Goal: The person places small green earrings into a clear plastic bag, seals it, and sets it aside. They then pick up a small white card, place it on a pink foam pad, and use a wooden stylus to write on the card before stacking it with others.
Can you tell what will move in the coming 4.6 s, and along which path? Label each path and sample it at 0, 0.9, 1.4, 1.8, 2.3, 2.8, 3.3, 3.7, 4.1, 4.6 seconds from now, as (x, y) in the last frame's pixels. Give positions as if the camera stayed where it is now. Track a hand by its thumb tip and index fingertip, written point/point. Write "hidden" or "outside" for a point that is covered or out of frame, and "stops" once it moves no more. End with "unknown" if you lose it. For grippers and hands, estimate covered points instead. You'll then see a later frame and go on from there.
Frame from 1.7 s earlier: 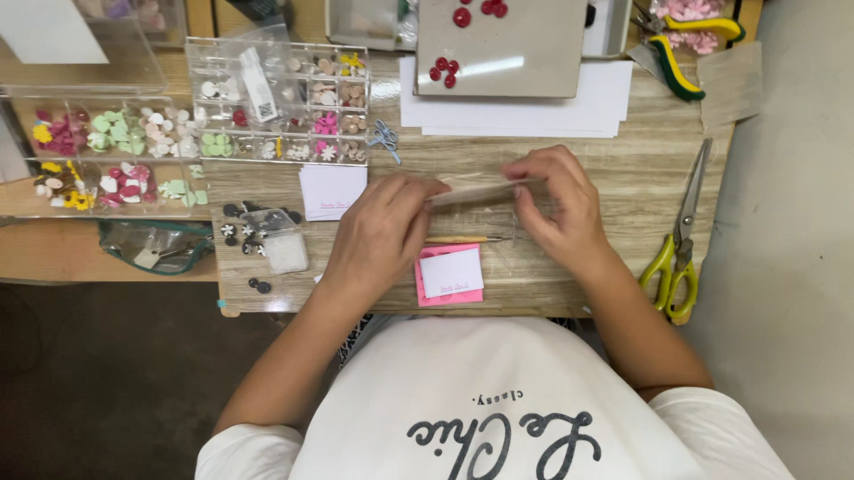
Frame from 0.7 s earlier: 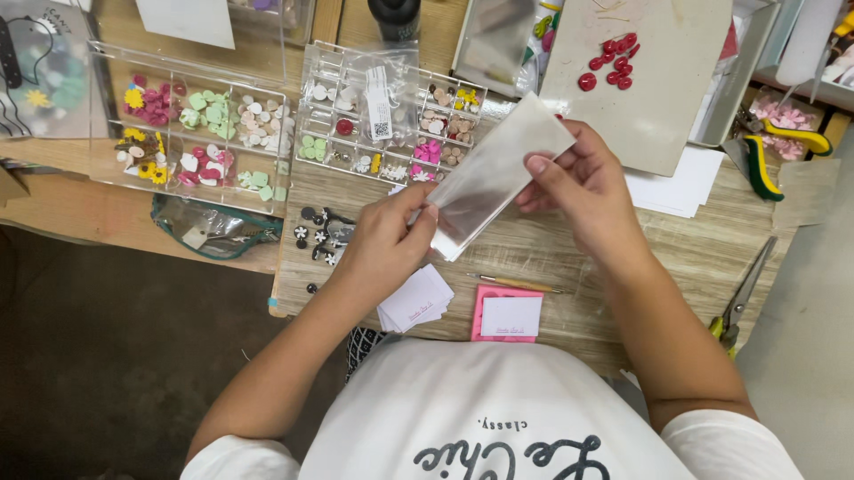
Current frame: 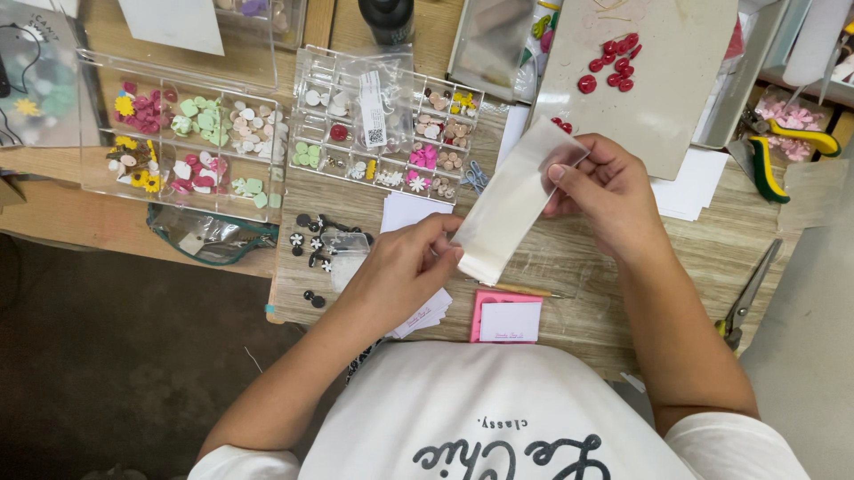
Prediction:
stack of clear plastic bags: (518, 200) (493, 109) (500, 19) (511, 4) (493, 56) stops
left hand: (451, 254)/(459, 228) (443, 186)/(446, 157) (464, 74)/(456, 52) (481, 69)/(479, 44) (494, 121)/(489, 73) (380, 311)/(385, 290) (313, 359)/(315, 348) (316, 323)/(302, 311) (357, 312)/(310, 295) (357, 294)/(318, 281)
right hand: (555, 169)/(554, 155) (526, 189)/(534, 141) (504, 112)/(498, 90) (507, 95)/(501, 80) (493, 111)/(499, 97) (451, 253)/(447, 235) (398, 302)/(396, 287) (388, 310)/(384, 301) (364, 290)/(350, 263) (367, 283)/(356, 260)

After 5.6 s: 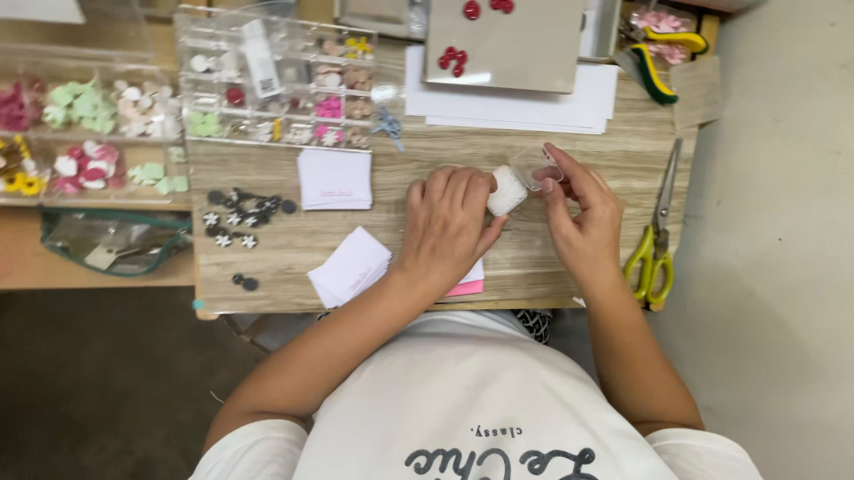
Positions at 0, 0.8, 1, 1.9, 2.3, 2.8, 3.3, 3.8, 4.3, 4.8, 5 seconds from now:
small clear box of white pieces: (506, 191) (606, 201) (605, 204) (597, 210) (592, 209) (589, 182) (593, 151) stops
pink pad: (464, 283) (464, 283) (464, 283) (464, 283) (464, 283) (464, 283) (457, 265) (454, 269) (463, 281) (556, 229) (590, 183)
single white card: (474, 272) (474, 272) (474, 272) (474, 272) (474, 272) (474, 272) (460, 264) (457, 270) (466, 283) (561, 231) (590, 186)
left hand: (501, 218)/(490, 188) (588, 231)/(597, 205) (595, 223)/(600, 211) (592, 226)/(598, 221) (585, 233)/(589, 227) (516, 226)/(529, 213) (466, 300)/(440, 260) (447, 298)/(433, 264) (465, 310)/(442, 283) (559, 263)/(547, 223) (584, 202)/(579, 172)
right hand: (548, 180)/(547, 147) (655, 188)/(657, 166) (633, 205)/(631, 188) (597, 226)/(596, 210) (594, 225)/(593, 214) (601, 203)/(599, 181) (495, 249)/(495, 231) (452, 305)/(460, 248) (460, 310)/(468, 261) (551, 262)/(575, 220) (582, 217)/(612, 175)

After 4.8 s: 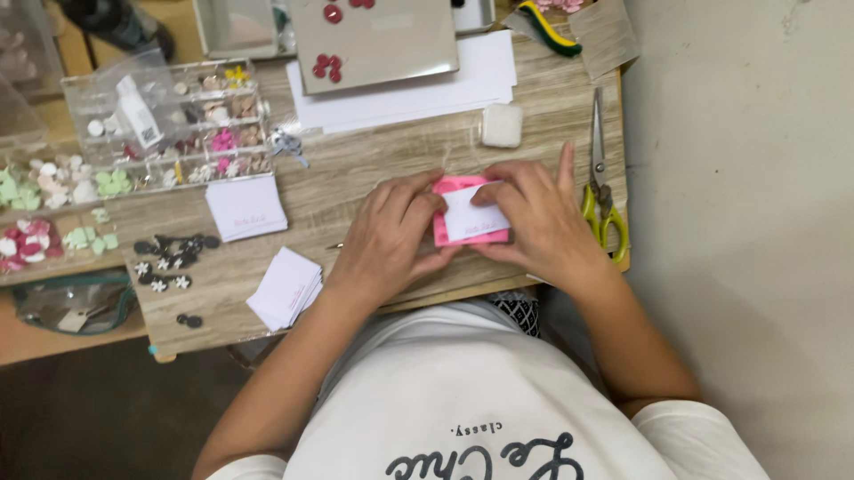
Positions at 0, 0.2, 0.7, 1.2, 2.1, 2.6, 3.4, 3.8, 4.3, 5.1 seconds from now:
pink pad: (471, 211) (501, 154) (506, 115) stops
single white card: (475, 212) (505, 157) (511, 117) stops
wooden stylus: (338, 245) (338, 245) (338, 245) (397, 234) (389, 276) (394, 255) (443, 298) (384, 305) (397, 321) (346, 319)
left hand: (463, 246)/(441, 209) (480, 179)/(466, 150) (444, 173)/(453, 157) (394, 246)/(386, 237) (387, 268)/(388, 256) (406, 249)/(403, 238) (450, 296)/(453, 279) (395, 298)/(403, 281) (407, 312)/(413, 301) (352, 318)/(359, 292)
right hand: (471, 245)/(481, 199) (496, 193)/(513, 145) (498, 148)/(520, 99) (469, 190)/(446, 180) (514, 278)/(498, 281) (477, 255)/(462, 230) (527, 298)/(531, 288) (526, 319)/(526, 303) (521, 319)/(513, 290) (517, 289)/(482, 261)

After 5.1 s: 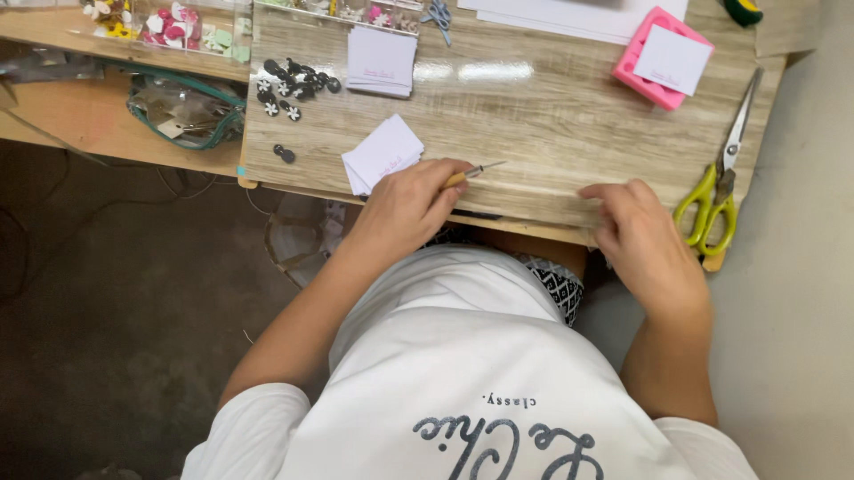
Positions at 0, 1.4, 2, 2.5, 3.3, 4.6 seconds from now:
wooden stylus: (456, 179) (450, 113) (455, 145) (513, 70) (471, 61) (471, 61)
loose pile of white cards: (382, 153) (390, 177) (387, 159) (444, 126) (438, 114) (404, 124)
left hand: (452, 191)/(466, 170) (382, 197)/(383, 164) (369, 167)/(375, 140) (411, 128)/(434, 108) (404, 112)/(424, 94) (370, 125)/(382, 113)
right hand: (612, 232)/(583, 195) (458, 135)/(451, 115) (449, 149)/(441, 115) (514, 73)/(506, 53) (471, 33)/(446, 16) (387, 148)/(382, 92)

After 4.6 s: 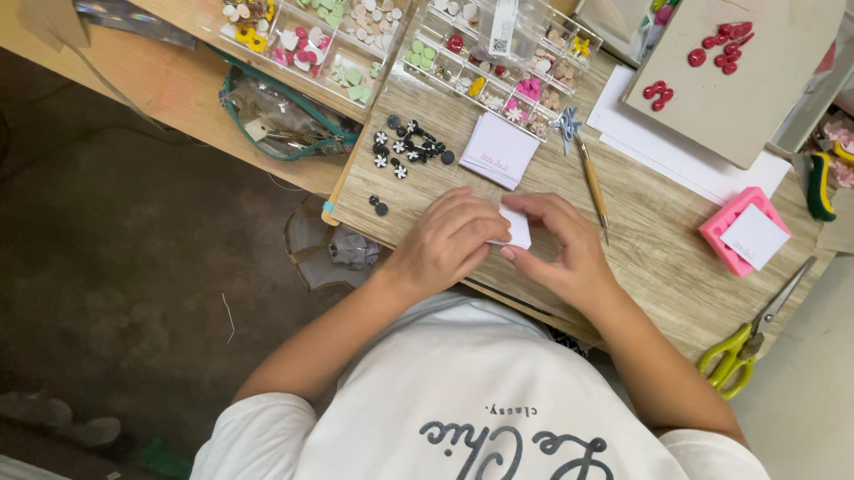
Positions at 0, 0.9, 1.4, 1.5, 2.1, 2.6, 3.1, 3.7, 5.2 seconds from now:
loose pile of white cards: (511, 227) (503, 149) (500, 150) (500, 150) (519, 189) (527, 252) (513, 281) (510, 336) (548, 254)
neat stack of white cards: (499, 149) (499, 149) (502, 156) (502, 156) (519, 189) (525, 249) (511, 275) (507, 325) (541, 248)
left hand: (493, 236)/(509, 230) (467, 184)/(468, 142) (492, 181)/(489, 135) (491, 174)/(488, 134) (506, 210)/(501, 172) (521, 272)/(521, 234) (488, 291)/(473, 288) (513, 331)/(506, 310) (529, 262)/(566, 248)
right hand: (497, 255)/(509, 203) (498, 177)/(523, 143) (499, 182)/(514, 151) (496, 179)/(513, 149) (511, 214)/(525, 187) (521, 271)/(540, 217) (506, 305)/(515, 253) (500, 354)/(505, 311) (557, 262)/(557, 221)

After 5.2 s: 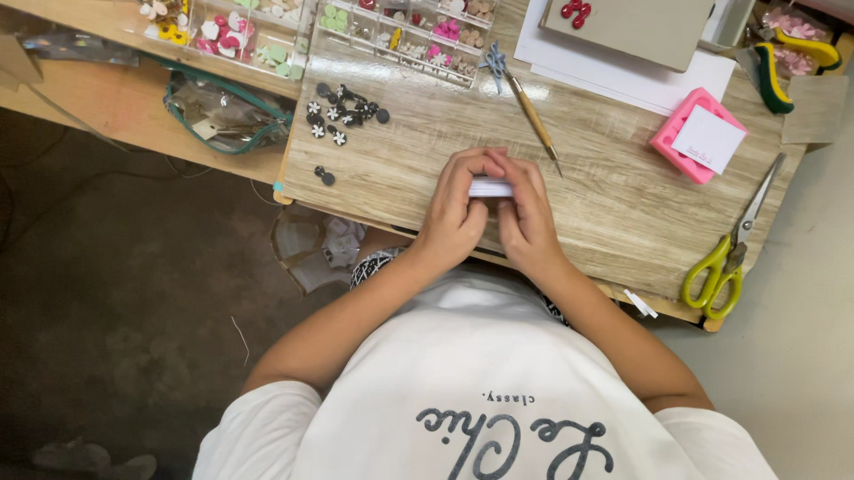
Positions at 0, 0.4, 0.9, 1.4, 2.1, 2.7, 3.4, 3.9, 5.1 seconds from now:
loose pile of white cards: (490, 188) (499, 176) (508, 158) (504, 155) (452, 107) (456, 107) (452, 99) (439, 97) (427, 92)
neat stack of white cards: (490, 188) (499, 176) (508, 158) (504, 155) (452, 107) (456, 107) (452, 99) (439, 97) (427, 92)
left hand: (473, 199)/(501, 174) (484, 186)/(511, 166) (494, 174)/(514, 144) (484, 170)/(508, 119) (429, 131)/(455, 64) (430, 132)/(458, 73) (432, 130)/(454, 69) (414, 132)/(432, 69) (403, 149)/(410, 91)
right hand: (505, 198)/(492, 152) (509, 187)/(504, 134) (511, 173)/(508, 122) (499, 166)/(509, 100) (471, 131)/(476, 73) (474, 143)/(476, 83) (473, 149)/(477, 85) (469, 159)/(478, 92) (476, 140)/(475, 108)

